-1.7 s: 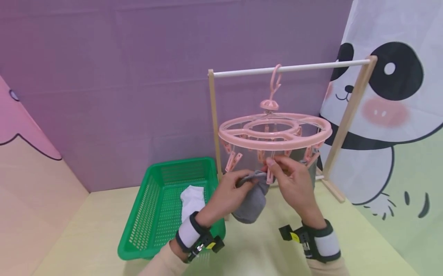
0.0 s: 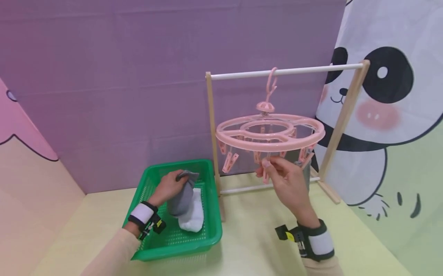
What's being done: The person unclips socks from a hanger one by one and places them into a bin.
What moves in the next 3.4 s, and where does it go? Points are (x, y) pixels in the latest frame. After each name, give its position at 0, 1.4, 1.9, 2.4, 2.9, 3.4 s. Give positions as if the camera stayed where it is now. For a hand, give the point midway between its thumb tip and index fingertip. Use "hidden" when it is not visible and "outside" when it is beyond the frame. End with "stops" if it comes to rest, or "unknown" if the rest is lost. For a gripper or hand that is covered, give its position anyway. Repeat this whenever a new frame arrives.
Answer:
gray sock: (181, 196) (166, 215) (167, 217) (172, 213) stops
left hand: (190, 176) (168, 199) (168, 198) (198, 158) (265, 154) unknown
right hand: (263, 163) (262, 163) (262, 164) (259, 166) (255, 167) unknown

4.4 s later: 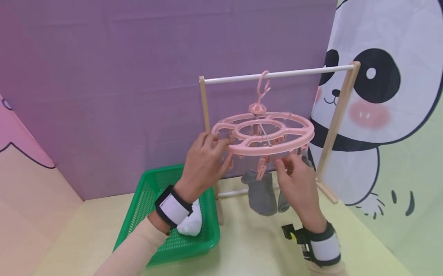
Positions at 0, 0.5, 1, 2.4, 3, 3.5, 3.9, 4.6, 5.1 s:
gray sock: (261, 194) (261, 194) (261, 194) (247, 202) (247, 204) (242, 205) (221, 183) (191, 178) (170, 195)
left hand: (231, 149) (226, 148) (235, 162) (247, 192) (251, 193) (248, 192) (230, 175) (198, 166) (175, 182)
right hand: (278, 161) (257, 161) (255, 165) (256, 160) stops

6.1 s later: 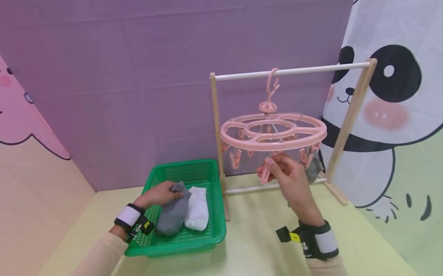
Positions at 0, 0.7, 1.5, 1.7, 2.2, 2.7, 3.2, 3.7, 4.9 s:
left hand: (184, 196) (177, 193) (180, 191) (181, 184) (222, 150) (265, 150) (265, 153) (256, 151) (231, 144)
right hand: (266, 162) (268, 162) (266, 162) (263, 164) (257, 166) (259, 166) (256, 168) (258, 171) (261, 164)

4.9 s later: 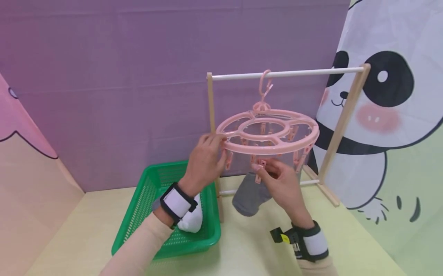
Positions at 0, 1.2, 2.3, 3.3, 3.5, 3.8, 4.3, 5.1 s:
gray sock: (250, 195) (248, 208) (222, 198) (166, 202) (160, 210) (155, 217) (156, 218) (155, 225)
left hand: (226, 144) (259, 194) (235, 176) (178, 177) (175, 183) (172, 195) (169, 195) (169, 202)

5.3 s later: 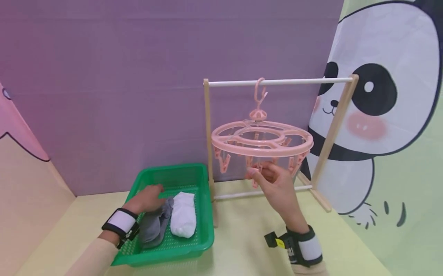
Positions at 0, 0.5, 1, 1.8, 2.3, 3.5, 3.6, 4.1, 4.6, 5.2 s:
gray sock: hidden hidden hidden (246, 202) (246, 202) (246, 202) (239, 207) (243, 207) (243, 209) (240, 211)
left hand: (169, 194) (207, 166) (254, 158) (243, 155) (232, 150) (241, 173) (247, 181) (252, 193) stops
right hand: (252, 170) (247, 173) (246, 171) (264, 164) (271, 177) (250, 175) (250, 175) (252, 174) (252, 173) (255, 172)

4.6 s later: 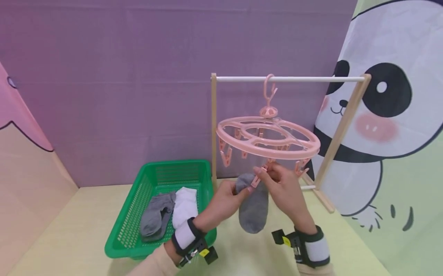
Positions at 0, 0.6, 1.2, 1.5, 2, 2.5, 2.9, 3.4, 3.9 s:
gray sock: (253, 205) (250, 208) (239, 207) (227, 195) (191, 192) (164, 201) (157, 203) (153, 218) (154, 220)
left hand: (254, 192) (255, 191) (246, 184) (233, 172) (200, 168) (174, 175) (166, 177) (162, 189) (160, 193)

